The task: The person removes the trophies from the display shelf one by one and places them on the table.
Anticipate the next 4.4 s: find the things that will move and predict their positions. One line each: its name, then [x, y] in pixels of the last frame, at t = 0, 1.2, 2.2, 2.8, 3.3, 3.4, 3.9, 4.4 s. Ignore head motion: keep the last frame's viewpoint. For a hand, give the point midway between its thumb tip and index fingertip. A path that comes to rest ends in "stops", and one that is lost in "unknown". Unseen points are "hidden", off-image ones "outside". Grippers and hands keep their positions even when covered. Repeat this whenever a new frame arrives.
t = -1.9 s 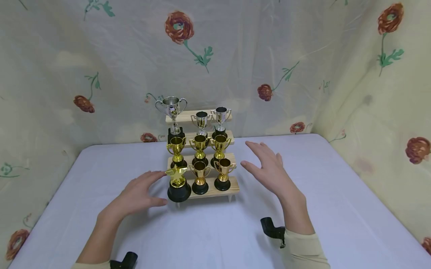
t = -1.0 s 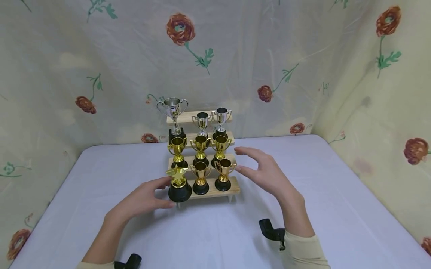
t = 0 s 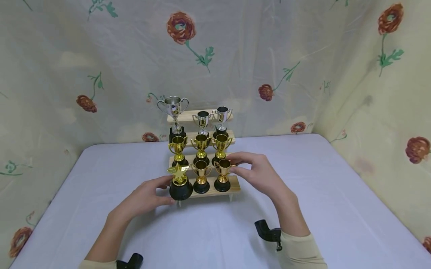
small bronze cup trophy: [224, 175] [227, 176] [241, 167] [248, 161] [249, 158] [249, 157] [247, 154] [246, 152]
right hand: [235, 162] [240, 161] [252, 152] [261, 148] [262, 145] [262, 145] [259, 144] [258, 141]

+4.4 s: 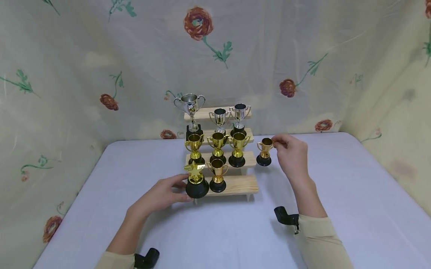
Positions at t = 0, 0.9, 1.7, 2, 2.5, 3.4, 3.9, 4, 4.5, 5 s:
small bronze cup trophy: [265, 152] [260, 161] stops
right hand: [278, 140] [273, 146] [276, 147] [276, 148] [279, 138] [270, 135] [258, 143] [256, 144] [247, 149] [238, 155]

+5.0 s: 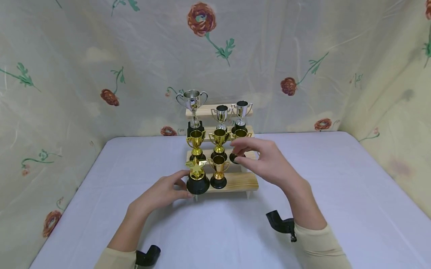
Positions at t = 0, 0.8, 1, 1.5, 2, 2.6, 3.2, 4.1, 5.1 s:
small bronze cup trophy: [218, 172] [218, 172] [218, 172] [219, 172] [221, 174] [226, 173] [232, 170] [248, 163] [263, 159]
right hand: [240, 152] [232, 158] [231, 159] [231, 162] [233, 163] [239, 159] [245, 156] [262, 148] [275, 143]

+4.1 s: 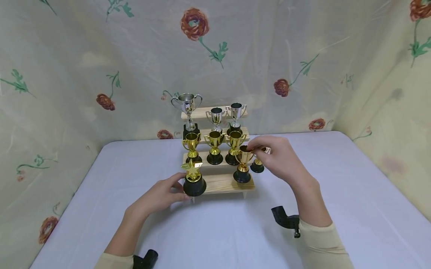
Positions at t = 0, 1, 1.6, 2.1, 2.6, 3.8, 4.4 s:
small bronze cup trophy: [244, 164] [258, 160] [262, 154] [266, 151] [274, 151] [277, 155] [277, 157]
right hand: [257, 149] [270, 143] [276, 139] [280, 137] [286, 137] [290, 142] [290, 145]

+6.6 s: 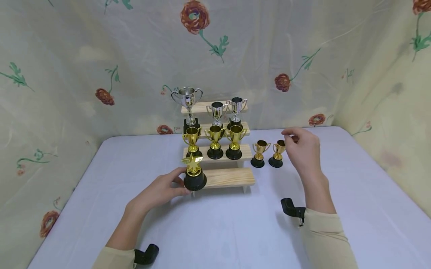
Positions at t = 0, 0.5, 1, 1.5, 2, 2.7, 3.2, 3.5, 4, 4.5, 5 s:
right hand: [288, 134] [273, 135] [259, 135] [253, 138] [247, 142] [239, 149] [233, 152] [231, 153] [224, 157] [217, 160] [211, 160]

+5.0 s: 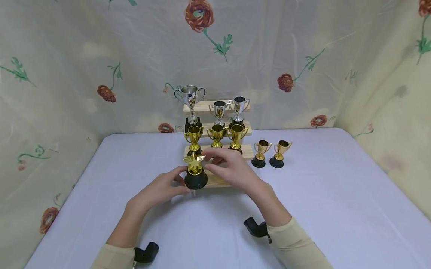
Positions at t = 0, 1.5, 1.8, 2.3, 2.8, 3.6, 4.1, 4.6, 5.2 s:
gold star trophy: [195, 171] [200, 171] [207, 171] [217, 170] [228, 171] [242, 163] [255, 160] [276, 152] [287, 150]
right hand: [212, 159] [212, 158] [217, 157] [227, 155] [237, 157] [253, 150] [265, 146] [285, 137] [296, 134]

